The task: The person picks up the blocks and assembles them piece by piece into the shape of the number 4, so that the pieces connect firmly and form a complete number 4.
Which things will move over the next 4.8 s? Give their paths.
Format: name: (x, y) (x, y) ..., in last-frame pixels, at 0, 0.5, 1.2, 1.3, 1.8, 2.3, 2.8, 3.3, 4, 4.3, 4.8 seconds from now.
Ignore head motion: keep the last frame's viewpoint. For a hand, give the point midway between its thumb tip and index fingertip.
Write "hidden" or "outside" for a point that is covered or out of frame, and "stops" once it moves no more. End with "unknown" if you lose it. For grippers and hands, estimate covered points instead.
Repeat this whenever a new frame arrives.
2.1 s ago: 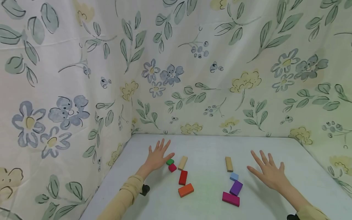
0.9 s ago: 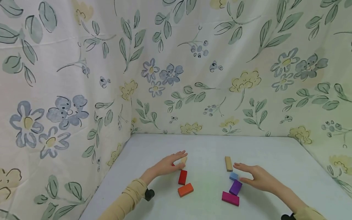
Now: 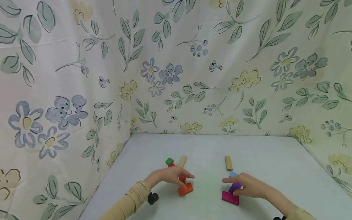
orange rectangular block: (185, 189) (186, 189) (186, 190) (186, 190) (186, 191) (188, 189) (194, 184) (200, 180) (204, 180) (206, 180) (208, 182)
magenta rectangular block: (230, 198) (229, 198) (230, 198) (230, 198) (226, 200) (221, 197) (219, 192) (219, 190) stops
left hand: (190, 184) (188, 189) (186, 190) (186, 191) (186, 192) (189, 190) (195, 186) (201, 182) (205, 182) (207, 182) (209, 185)
right hand: (227, 190) (227, 200) (230, 201) (230, 201) (226, 203) (221, 200) (219, 195) (219, 193) stops

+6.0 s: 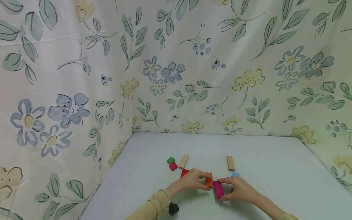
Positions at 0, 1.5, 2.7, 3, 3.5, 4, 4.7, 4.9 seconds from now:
magenta rectangular block: (218, 189) (212, 195) stops
right hand: (219, 192) (211, 199) (211, 199) (211, 200) (211, 199) (212, 194) (224, 174) (230, 171)

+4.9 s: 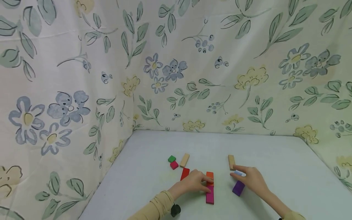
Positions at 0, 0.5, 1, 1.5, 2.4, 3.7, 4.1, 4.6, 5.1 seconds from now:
light blue square block: (238, 174) (238, 174) (238, 174) (237, 175) (237, 175) (237, 174) (236, 173) (231, 170) (225, 167)
right hand: (232, 171) (242, 171) (243, 176) (240, 178) (239, 178) (240, 175) (239, 173) (234, 171) (227, 168)

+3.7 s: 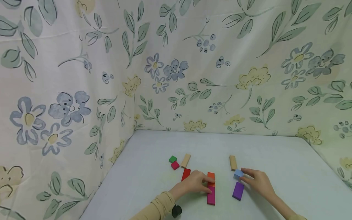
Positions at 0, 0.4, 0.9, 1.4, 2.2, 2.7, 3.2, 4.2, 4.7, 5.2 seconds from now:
light blue square block: (239, 175) (237, 174) (233, 171) (226, 168) (217, 166) (214, 166) (213, 167) (211, 169) stops
right hand: (242, 175) (240, 174) (236, 172) (228, 169) (219, 167) (216, 167) unknown

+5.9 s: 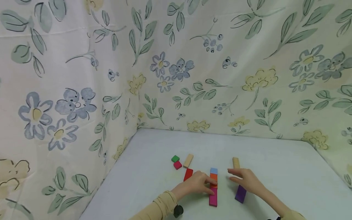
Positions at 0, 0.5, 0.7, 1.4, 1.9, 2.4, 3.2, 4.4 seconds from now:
purple rectangular block: (241, 194) (241, 194) (241, 194) (241, 193) (238, 194) (237, 189) (233, 180) (227, 175)
right hand: (229, 175) (237, 180) (240, 185) (241, 192) (241, 194) (241, 192) (237, 184) (230, 178)

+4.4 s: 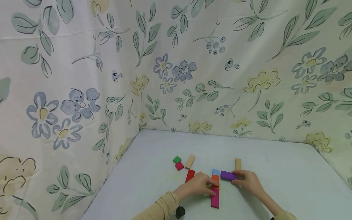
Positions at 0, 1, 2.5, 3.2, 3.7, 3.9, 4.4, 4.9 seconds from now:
right hand: (232, 179) (230, 178) (231, 178) (232, 177) (235, 172) (237, 170) (241, 166) (242, 166)

